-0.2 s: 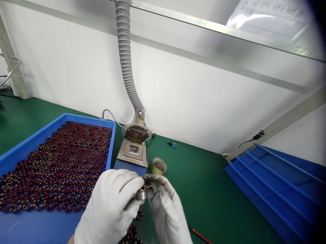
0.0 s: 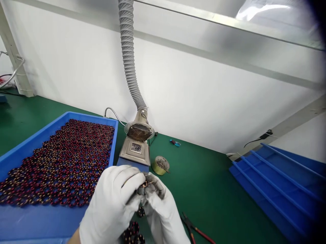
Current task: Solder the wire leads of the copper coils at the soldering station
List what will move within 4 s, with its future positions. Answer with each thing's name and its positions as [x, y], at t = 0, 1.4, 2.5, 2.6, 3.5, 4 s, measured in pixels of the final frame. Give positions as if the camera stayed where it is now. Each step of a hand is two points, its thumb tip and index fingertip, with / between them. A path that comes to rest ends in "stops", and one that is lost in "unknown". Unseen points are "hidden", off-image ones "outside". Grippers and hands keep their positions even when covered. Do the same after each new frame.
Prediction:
copper-wound ring coil: [143, 188] [145, 186] [141, 199] [139, 194] [140, 197] [144, 193]
left hand: [135, 189]/[144, 178] [138, 195]/[144, 174] [131, 195]/[138, 197] [128, 187]/[133, 185] [137, 178]/[142, 178] [130, 183]/[130, 176]
right hand: [145, 189]/[145, 175] [155, 182]/[144, 177] [147, 198]/[141, 180] [147, 196]/[140, 179] [131, 213]/[151, 212] [137, 197]/[145, 206]

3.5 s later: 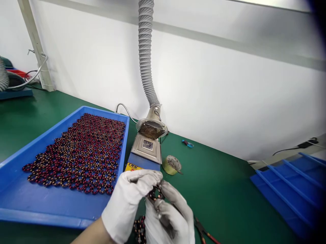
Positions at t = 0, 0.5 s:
left hand: [154, 174]/[158, 175] [145, 178]/[145, 171]
right hand: [145, 207]/[167, 210] [152, 192]/[162, 202]

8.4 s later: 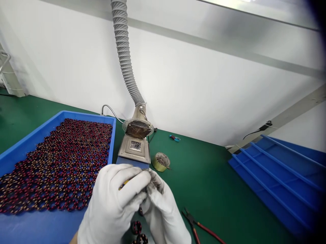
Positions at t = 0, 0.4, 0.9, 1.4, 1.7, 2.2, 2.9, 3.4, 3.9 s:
copper-wound ring coil: [147, 186] [142, 187] [135, 184] [143, 184] [136, 193] [138, 194] [143, 182] [144, 190] [139, 191]
left hand: [142, 190]/[146, 174] [127, 178]/[131, 173] [134, 192]/[141, 174] [135, 196]/[144, 175] [136, 191]/[142, 193] [130, 194]/[140, 199] [122, 181]/[129, 174] [131, 176]/[131, 166] [134, 182]/[135, 171]
right hand: [147, 185]/[143, 173] [149, 188]/[141, 173] [141, 189]/[138, 173] [155, 183]/[149, 178] [143, 193]/[136, 180] [145, 192]/[135, 177] [138, 189]/[149, 179] [137, 191]/[147, 196] [135, 194]/[143, 199]

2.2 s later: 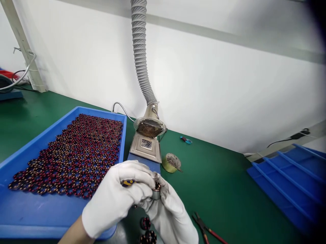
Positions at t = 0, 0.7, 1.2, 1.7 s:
copper-wound ring coil: [156, 190] [159, 180] [161, 187] [156, 187]
left hand: [147, 189]/[159, 196] [140, 176]/[147, 170] [149, 173]/[149, 163] [152, 179]/[152, 168]
right hand: [165, 190]/[152, 173] [154, 185]/[165, 178] [152, 188]/[165, 193] [150, 191]/[162, 196]

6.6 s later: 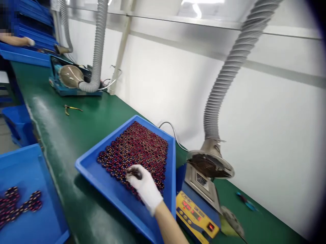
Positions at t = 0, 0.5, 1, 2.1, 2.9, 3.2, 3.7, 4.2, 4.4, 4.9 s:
right hand: [128, 175]/[126, 171] [95, 165]/[94, 157] outside outside outside outside/[244, 226] outside outside/[243, 229] outside/[253, 234] outside

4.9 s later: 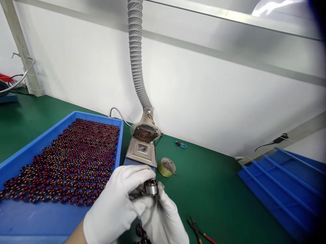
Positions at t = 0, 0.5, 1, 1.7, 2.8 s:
copper-wound ring coil: [151, 187] [148, 193] [147, 196] [143, 195] [141, 195]
left hand: [141, 197]/[152, 175] [130, 177]/[134, 179] [132, 185]/[134, 184] [150, 180]/[154, 180] [140, 184]/[141, 171]
right hand: [160, 186]/[156, 183] [155, 194]/[147, 178] [156, 203]/[147, 182] [137, 203]/[149, 201] [139, 200]/[146, 204]

